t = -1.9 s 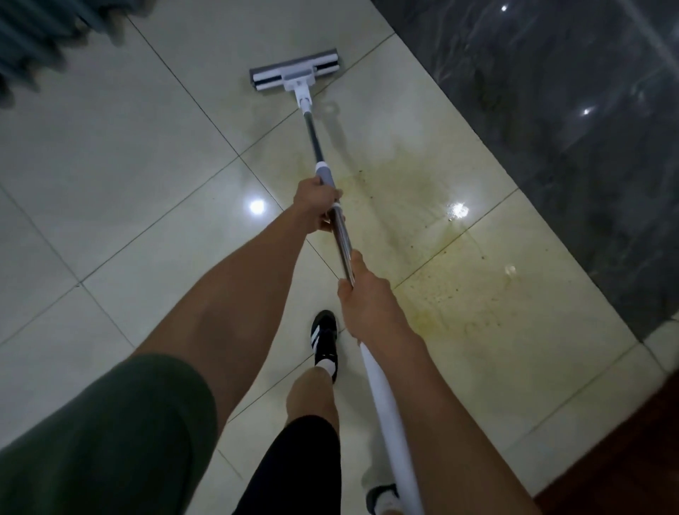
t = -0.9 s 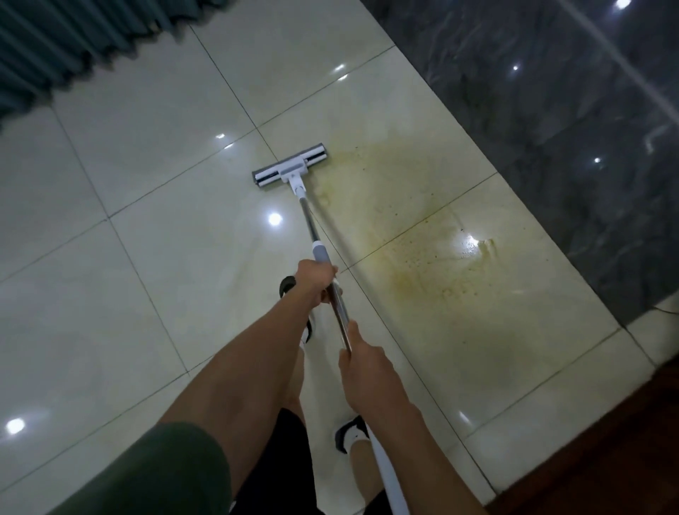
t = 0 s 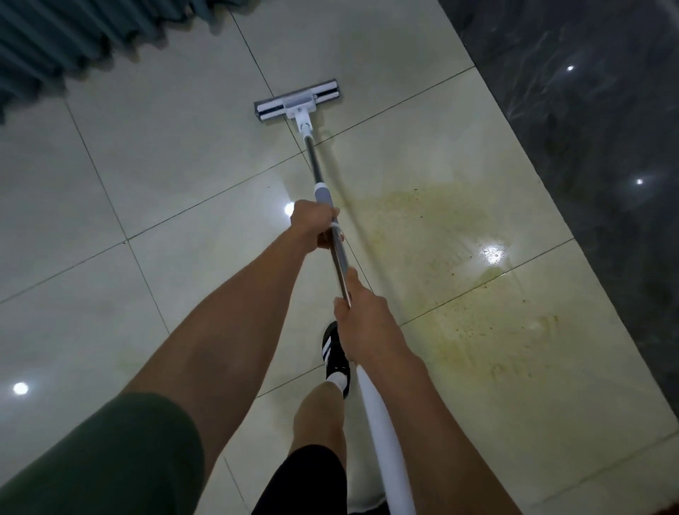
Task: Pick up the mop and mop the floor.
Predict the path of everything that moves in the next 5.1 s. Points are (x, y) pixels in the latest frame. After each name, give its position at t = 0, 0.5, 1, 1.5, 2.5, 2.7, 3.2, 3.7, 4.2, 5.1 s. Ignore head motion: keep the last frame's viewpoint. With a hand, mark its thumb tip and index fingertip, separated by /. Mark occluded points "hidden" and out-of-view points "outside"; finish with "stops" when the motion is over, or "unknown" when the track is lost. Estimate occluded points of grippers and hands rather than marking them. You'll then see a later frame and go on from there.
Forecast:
white and gray mop with metal pole: (324, 195) (364, 315) (470, 487) (457, 418) (402, 374) (397, 446) (392, 439) (446, 241) (413, 259) (347, 375)
left hand: (339, 214)/(331, 219) (376, 324)/(367, 328) (472, 489)/(460, 484) (455, 421)/(446, 426) (405, 383)/(391, 378) (400, 446)/(384, 434) (391, 443)/(380, 431) (438, 264)/(427, 263) (404, 280)/(395, 278) (340, 386)/(334, 376)
right hand: (341, 294)/(353, 262) (396, 447)/(400, 404) outside outside outside/(388, 495) outside outside (410, 334)/(416, 316) (357, 355)/(357, 337) (244, 483)/(278, 461)

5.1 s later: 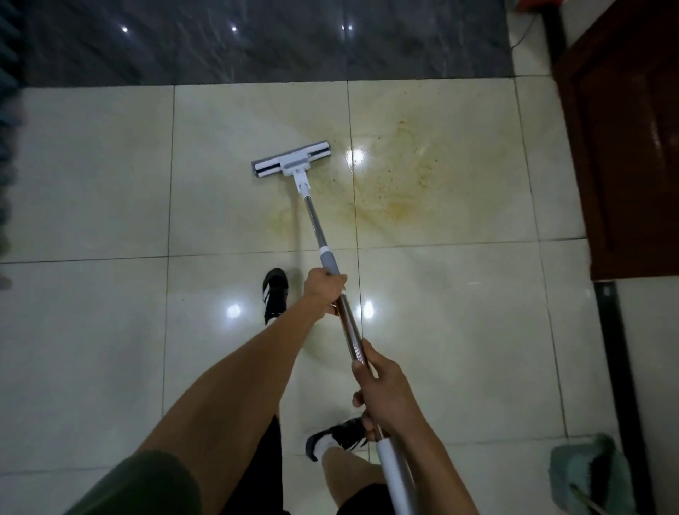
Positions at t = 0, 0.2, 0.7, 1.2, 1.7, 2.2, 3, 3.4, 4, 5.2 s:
white and gray mop with metal pole: (329, 261) (303, 204) (263, 96) (280, 169) (307, 317) (319, 269) (348, 123) (331, 215) (306, 317) (425, 73)
left hand: (345, 279)/(338, 283) (321, 226)/(315, 232) (280, 125)/(277, 132) (299, 200)/(292, 203) (318, 339)/(310, 336) (328, 293)/(320, 292) (351, 155)/(343, 157) (336, 243)/(328, 242) (311, 336)/(303, 334) (421, 106)/(411, 108)
right hand: (354, 358)/(358, 332) (319, 280)/(326, 263) (263, 147)/(274, 144) (275, 243)/(272, 221) (283, 443)/(300, 415) (299, 368)/(314, 350) (325, 180)/(339, 173) (297, 296)/(311, 282) (246, 427)/(270, 403) (402, 111)/(409, 117)

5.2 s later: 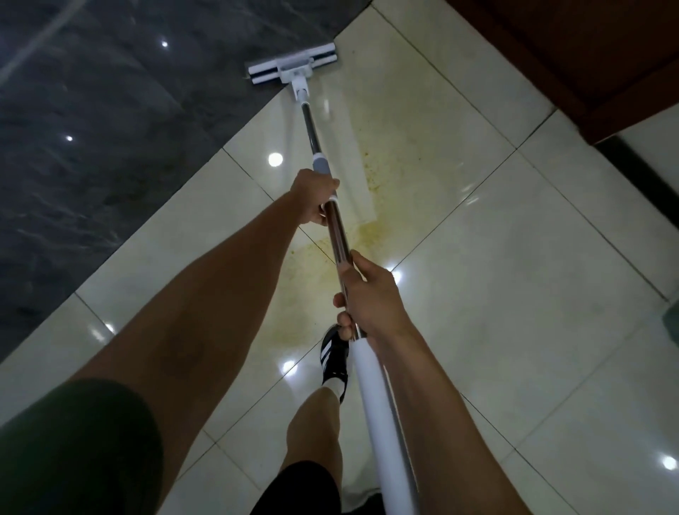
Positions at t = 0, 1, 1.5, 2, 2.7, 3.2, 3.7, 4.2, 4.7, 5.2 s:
white and gray mop with metal pole: (321, 167) outside (448, 433) (434, 229) (501, 77) outside (616, 22) (658, 55) outside outside
left hand: (340, 187)/(329, 190) (446, 504)/(436, 508) (446, 425)/(434, 424) (434, 254)/(423, 254) (501, 116)/(487, 122) (556, 38)/(539, 48) (601, 67)/(591, 78) (637, 94)/(621, 104) outside/(524, 13) outside/(520, 5)
right hand: (345, 262)/(352, 244) outside outside (453, 361)/(453, 328) (562, 160)/(546, 153) (657, 43)/(636, 58) outside outside outside outside

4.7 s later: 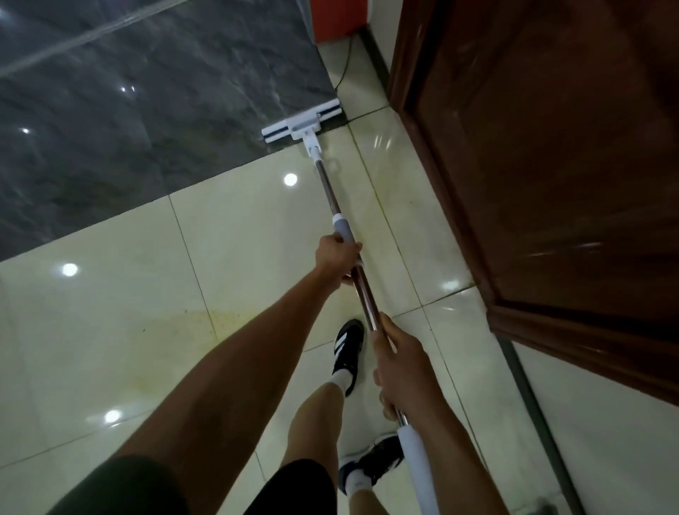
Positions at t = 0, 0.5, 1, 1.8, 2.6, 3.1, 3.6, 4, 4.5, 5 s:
white and gray mop with metal pole: (343, 228) (352, 215) (421, 386) (390, 224) (416, 325) outside (411, 495) (374, 427) outside outside
left hand: (359, 245)/(353, 248) (368, 233)/(358, 238) (430, 395)/(415, 392) (399, 241)/(389, 241) (422, 339)/(409, 338) outside (415, 485)/(406, 480) (381, 415)/(370, 412) outside outside
right hand: (378, 325)/(377, 307) (390, 318)/(384, 300) outside (424, 326)/(418, 306) (445, 457)/(437, 428) outside outside outside outside outside

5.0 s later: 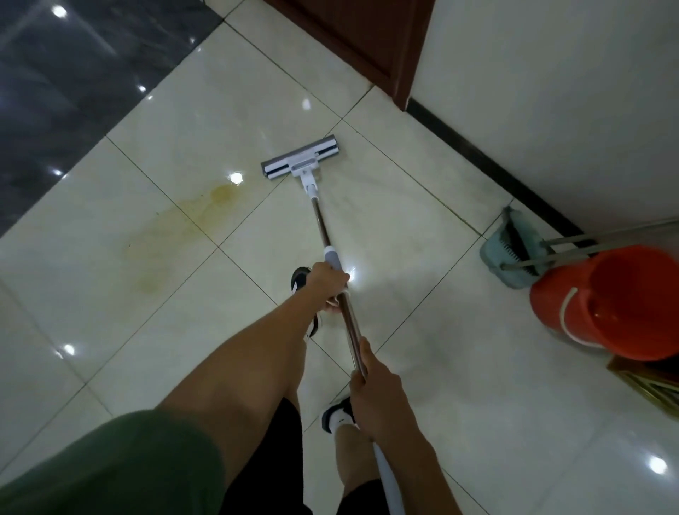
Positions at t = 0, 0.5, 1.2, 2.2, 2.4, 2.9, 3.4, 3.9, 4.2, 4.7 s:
white and gray mop with metal pole: (333, 259) (299, 183) (243, 90) (79, 257) (38, 290) (22, 307) (134, 259) (208, 204) (175, 220) (47, 249)
left hand: (347, 278)/(338, 279) (316, 204)/(315, 206) (270, 116)/(269, 121) (127, 255)/(132, 264) (88, 284)/(94, 290) (73, 294)/(77, 301) (172, 253)/(179, 262) (240, 203)/(247, 210) (213, 222)/(218, 227) (90, 246)/(98, 256)
right hand: (355, 363)/(363, 330) (314, 260)/(325, 235) (251, 143)/(266, 124) (135, 272)/(123, 255) (90, 291)/(79, 275) (77, 295)/(59, 281) (200, 244)/(183, 233) (281, 180)/(263, 176) (241, 206)/(226, 198) (89, 250)/(87, 236)

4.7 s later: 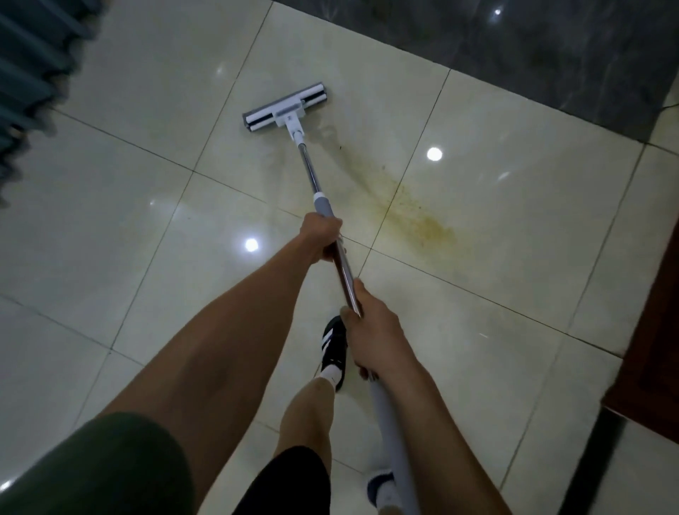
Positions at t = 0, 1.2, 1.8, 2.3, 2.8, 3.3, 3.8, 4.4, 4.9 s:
white and gray mop with metal pole: (324, 207) outside (406, 395) (423, 322) (422, 427) outside (447, 484) (472, 335) (447, 409)
left hand: (340, 225)/(331, 229) outside (404, 407)/(395, 402) (421, 342)/(411, 336) (419, 432)/(409, 424) outside (431, 482)/(429, 469) (461, 351)/(458, 354) (442, 415)/(432, 412)
right hand: (346, 304)/(358, 272) outside outside (409, 449)/(421, 416) outside outside outside (437, 449)/(450, 425) outside

